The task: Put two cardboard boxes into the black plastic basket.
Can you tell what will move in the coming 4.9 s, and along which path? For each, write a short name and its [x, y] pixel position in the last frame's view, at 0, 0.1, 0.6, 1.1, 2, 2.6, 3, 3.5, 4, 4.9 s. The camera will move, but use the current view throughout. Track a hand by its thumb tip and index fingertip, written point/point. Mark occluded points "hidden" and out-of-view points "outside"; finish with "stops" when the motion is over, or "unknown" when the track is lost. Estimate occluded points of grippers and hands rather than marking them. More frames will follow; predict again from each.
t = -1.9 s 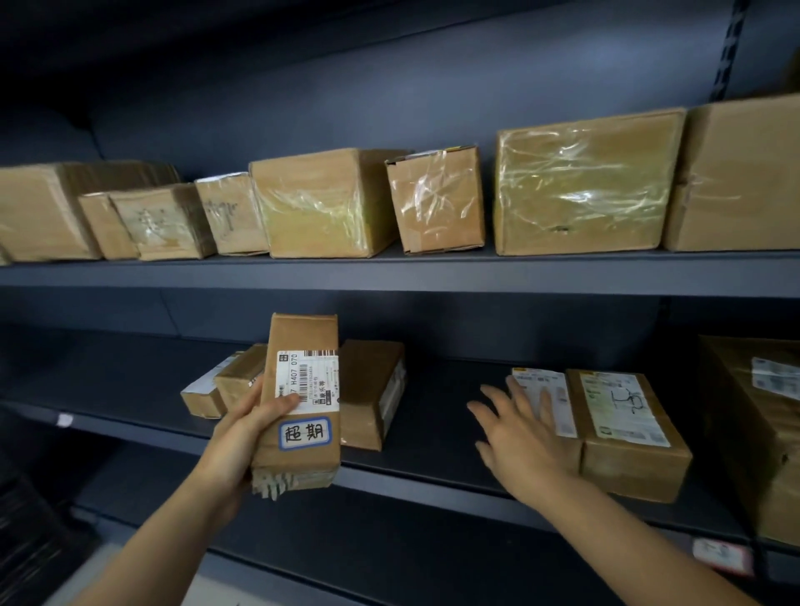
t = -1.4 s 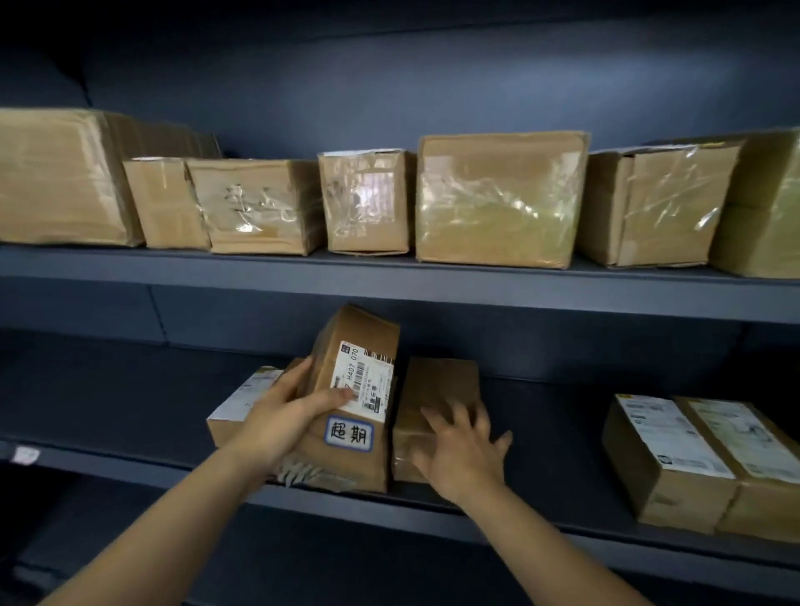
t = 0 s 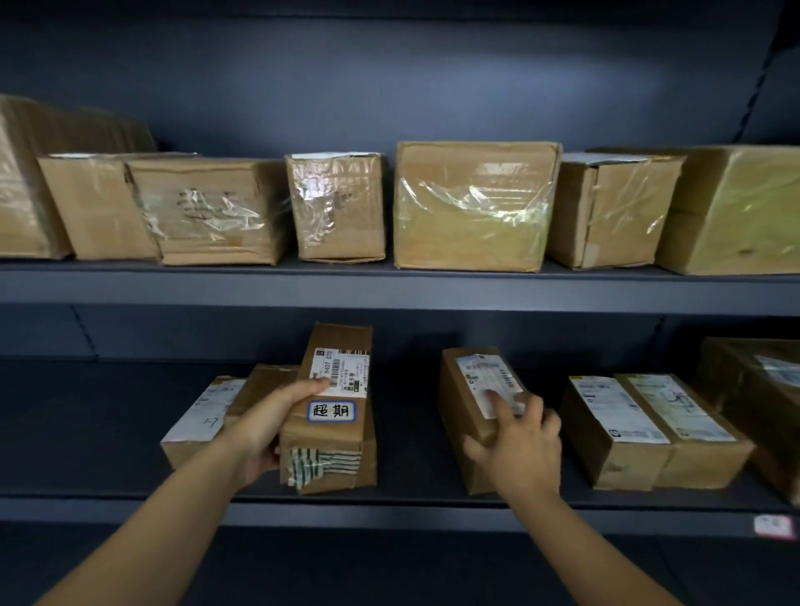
long cardboard box with blue-bordered sticker: [330, 406] [328, 408] [235, 400] [204, 418] [256, 416] [271, 412] [259, 419] [141, 417] [100, 407] [147, 389]
small cardboard box with red-bordered sticker: [264, 390] [264, 390] [264, 390] [264, 390] [264, 390] [264, 390] [264, 390] [264, 390] [259, 404] [315, 420]
tall brown box with taped white label: [482, 412] [514, 412] [539, 415] stops
flat brown box with yellowish-white label: [365, 457] [365, 457] [365, 457] [345, 426] [414, 418] [450, 436] [460, 428] stops
left hand: [334, 384]/[336, 397] [331, 387]/[332, 398] [228, 385]/[246, 392] [195, 407]/[212, 401] [250, 410]/[260, 388] [265, 405]/[274, 382] [267, 419]/[265, 395] [137, 410]/[155, 400] [98, 393]/[120, 388] [134, 379]/[167, 379]
right hand: [463, 430]/[492, 383] [489, 428]/[520, 382] [336, 455]/[349, 389] [312, 444]/[357, 409] [454, 408]/[436, 391] [423, 387]/[432, 360] [446, 449]/[432, 398] [287, 429]/[311, 379] [224, 420]/[260, 397] [278, 439]/[358, 398]

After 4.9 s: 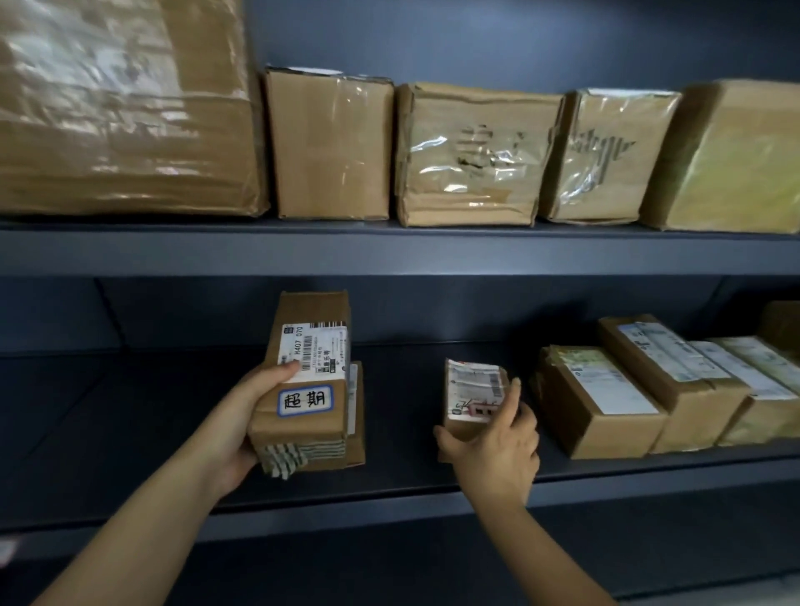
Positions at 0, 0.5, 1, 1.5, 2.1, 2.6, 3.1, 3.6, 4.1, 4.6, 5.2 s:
long cardboard box with blue-bordered sticker: [306, 381] [414, 430] outside hidden hidden hidden hidden hidden hidden hidden hidden
small cardboard box with red-bordered sticker: [474, 402] [584, 400] hidden hidden hidden hidden hidden hidden hidden hidden hidden
left hand: [302, 370]/[314, 367] [411, 424]/[410, 423] outside unknown
right hand: [432, 425]/[522, 375] [545, 482]/[628, 389] unknown

